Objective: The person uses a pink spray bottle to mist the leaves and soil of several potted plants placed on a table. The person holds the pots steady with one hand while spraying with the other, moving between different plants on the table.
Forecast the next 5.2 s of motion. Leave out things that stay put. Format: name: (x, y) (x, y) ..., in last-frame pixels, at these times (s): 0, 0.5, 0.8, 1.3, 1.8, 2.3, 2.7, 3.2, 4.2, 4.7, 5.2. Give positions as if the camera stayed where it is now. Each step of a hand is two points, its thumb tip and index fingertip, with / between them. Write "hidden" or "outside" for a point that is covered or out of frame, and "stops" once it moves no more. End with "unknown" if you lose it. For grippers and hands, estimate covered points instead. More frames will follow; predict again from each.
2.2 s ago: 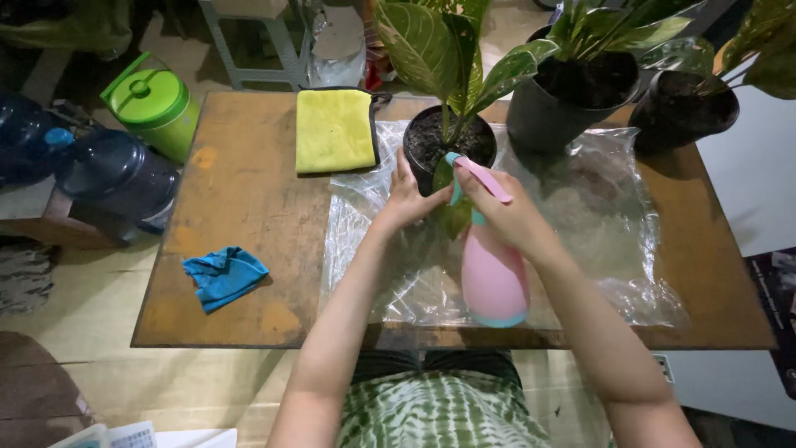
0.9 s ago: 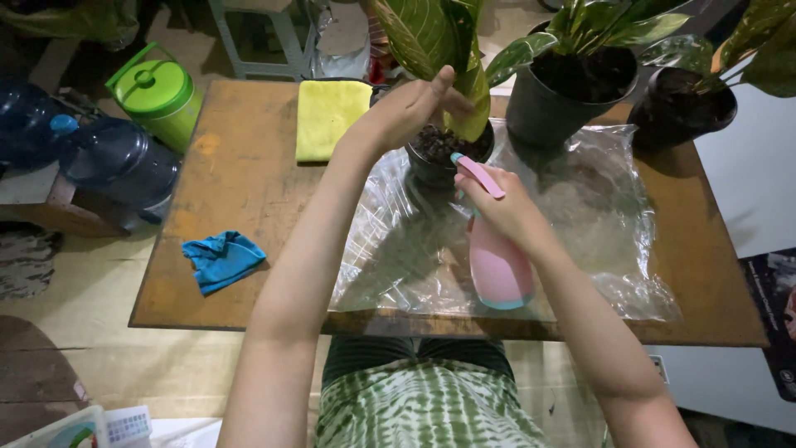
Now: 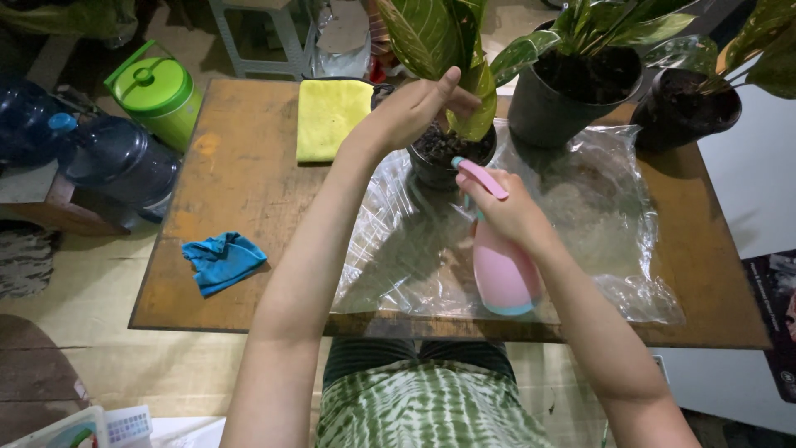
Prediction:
pink spray bottle: (502, 249) (502, 248) (501, 246) (500, 239) (502, 240) (503, 239) (507, 241) (506, 246) (505, 256) (511, 258) (531, 237)
left hand: (453, 73)/(474, 107) (454, 75)/(474, 109) (455, 74)/(474, 110) (455, 76)/(476, 110) (455, 76)/(475, 111) (457, 76)/(476, 111) (458, 77)/(475, 111) (457, 77)/(477, 113) (455, 79)/(476, 113) (452, 79)/(472, 112) (402, 169)/(401, 172)
right hand: (463, 181)/(462, 196) (462, 181)/(458, 190) (461, 176)/(455, 181) (466, 170)/(463, 180) (468, 170)/(467, 185) (467, 168)/(463, 175) (471, 169)/(469, 181) (465, 174)/(465, 168) (460, 184)/(459, 193) (465, 188)/(465, 198) (508, 163)/(507, 173)

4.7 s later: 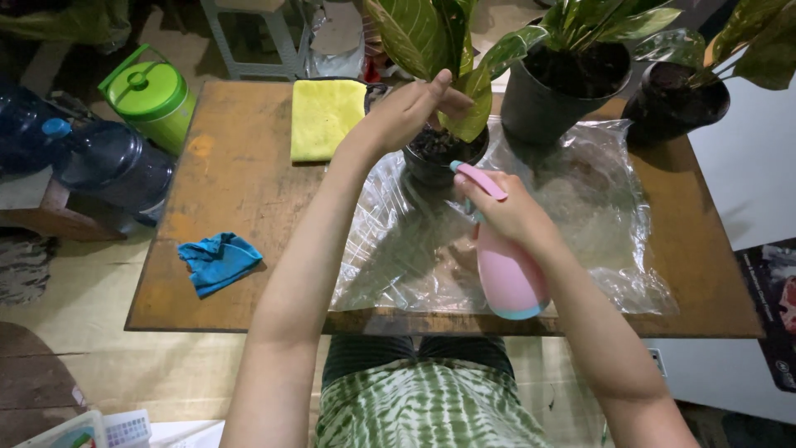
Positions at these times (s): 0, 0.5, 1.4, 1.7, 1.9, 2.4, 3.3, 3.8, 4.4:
pink spray bottle: (507, 254) (528, 232) (510, 194) (523, 202) (522, 202) (521, 211) (502, 225) stops
small leafy plant in a black pot: (445, 123) (446, 123) (447, 102) (455, 105) (449, 110) (449, 101) stops
left hand: (445, 75)/(466, 109) (398, 167)/(397, 171) (407, 132)/(399, 154) (393, 117)/(405, 118) (388, 137)/(394, 137) (375, 137)/(377, 121) (401, 57)/(406, 58) (430, 26)/(442, 24) (433, 21)/(446, 20)
right hand: (461, 184)/(460, 195) (503, 159)/(502, 169) (498, 120)/(496, 126) (500, 122)/(490, 136) (485, 132)/(487, 156) (488, 144)/(496, 168) (459, 159)/(453, 157) stops

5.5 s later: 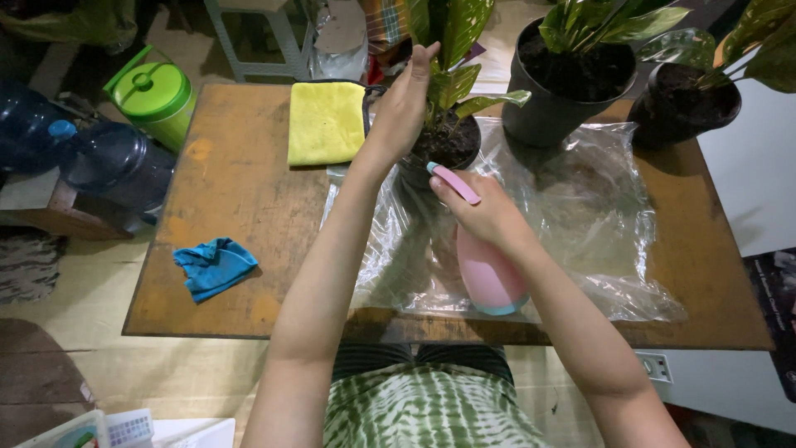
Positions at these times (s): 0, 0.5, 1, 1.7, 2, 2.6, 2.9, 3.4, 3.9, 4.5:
pink spray bottle: (485, 250) (489, 256) (496, 258) (493, 249) (499, 258) (501, 251) (491, 244) (492, 245) (494, 248) (519, 249)
left hand: (418, 58)/(436, 47) (416, 58)/(436, 50) (414, 57)/(434, 48) (414, 60)/(434, 49) (408, 61)/(432, 51) (405, 60)/(429, 49) (405, 60)/(430, 49) (403, 59)/(430, 50) (405, 61)/(430, 51) (343, 137)/(334, 128)
right hand: (437, 185)/(438, 177) (437, 190)/(446, 199) (441, 192)/(450, 198) (442, 180)/(443, 177) (445, 185)/(450, 188) (450, 183)/(456, 182) (445, 174)/(443, 168) (445, 177)/(444, 169) (445, 178)/(445, 171) (474, 191)/(477, 200)

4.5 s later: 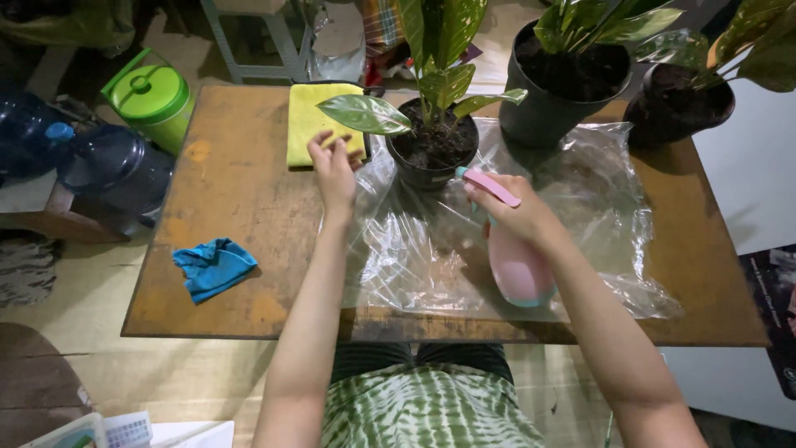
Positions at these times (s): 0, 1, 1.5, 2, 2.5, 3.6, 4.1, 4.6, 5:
pink spray bottle: (516, 250) (502, 252) (499, 252) (500, 257) (503, 255) (502, 235) stops
left hand: (340, 140)/(331, 131) (399, 154)/(401, 169) (398, 154)/(400, 168) (398, 154)/(399, 168) (399, 153)/(400, 167) (397, 153)/(399, 167) (397, 155)/(400, 168) (416, 141)/(411, 159) (399, 119)/(395, 133)
right hand: (471, 193)/(474, 202) (468, 198)/(471, 213) (467, 189)/(471, 210) (461, 195)/(460, 210) (469, 190)/(474, 214) (469, 163)/(477, 189) (475, 167)/(475, 188) (481, 164)/(483, 187) (466, 170)/(470, 187)

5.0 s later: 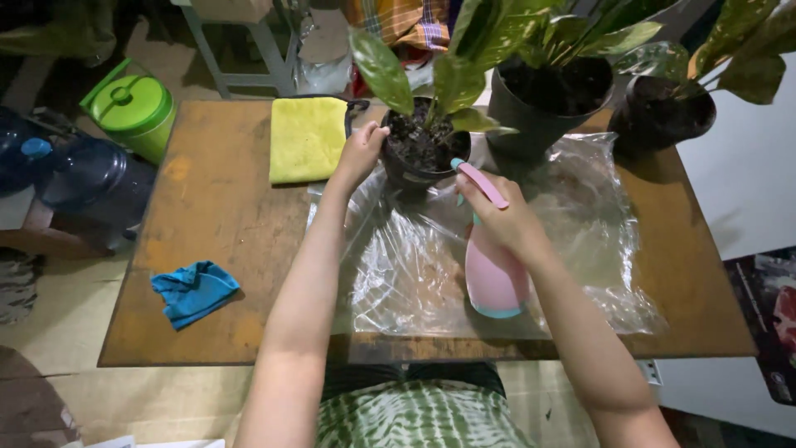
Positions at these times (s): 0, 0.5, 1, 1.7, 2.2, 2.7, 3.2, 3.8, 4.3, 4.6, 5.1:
pink spray bottle: (494, 251) (481, 243) (479, 241) (476, 242) (475, 242) (476, 242) (474, 240) (476, 231) (486, 232) (488, 244) (482, 241)
left hand: (388, 129)/(384, 142) (374, 146)/(377, 154) (371, 133)/(375, 138) (367, 141)/(375, 150) (371, 142)/(376, 153) stops
right hand: (456, 182)/(459, 198) (438, 176)/(437, 185) (432, 187)/(426, 183) (429, 183)/(427, 196) (428, 181)/(429, 198) (426, 185)/(429, 194) (424, 181)/(431, 198) (430, 167)/(431, 186) (446, 168)/(439, 175) (439, 185)/(434, 192) (435, 184)/(431, 178)

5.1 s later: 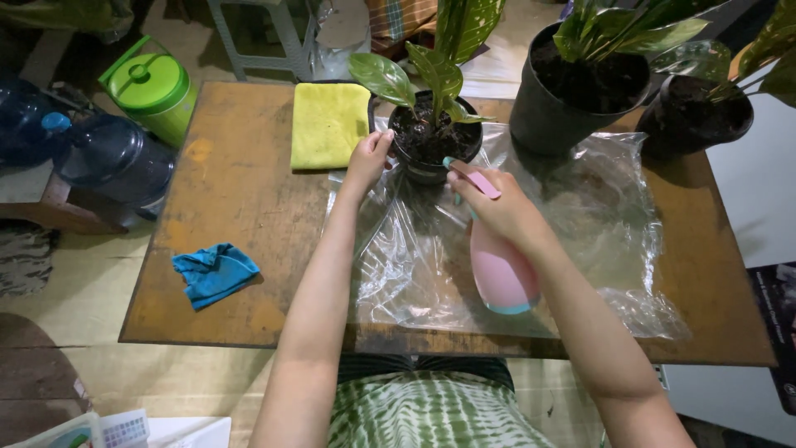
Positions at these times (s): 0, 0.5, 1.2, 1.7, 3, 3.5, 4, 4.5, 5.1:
pink spray bottle: (500, 249) (507, 248) (523, 247) (526, 250) (507, 254) (503, 251) (518, 256) (508, 240) (548, 193)
right hand: (453, 186)/(449, 179) (463, 182)/(460, 177) (491, 172)/(487, 194) (486, 175)/(489, 201) (468, 190)/(465, 193) (461, 182)/(461, 192) (478, 178)/(478, 199) (467, 170)/(463, 166) (478, 161)/(485, 175)

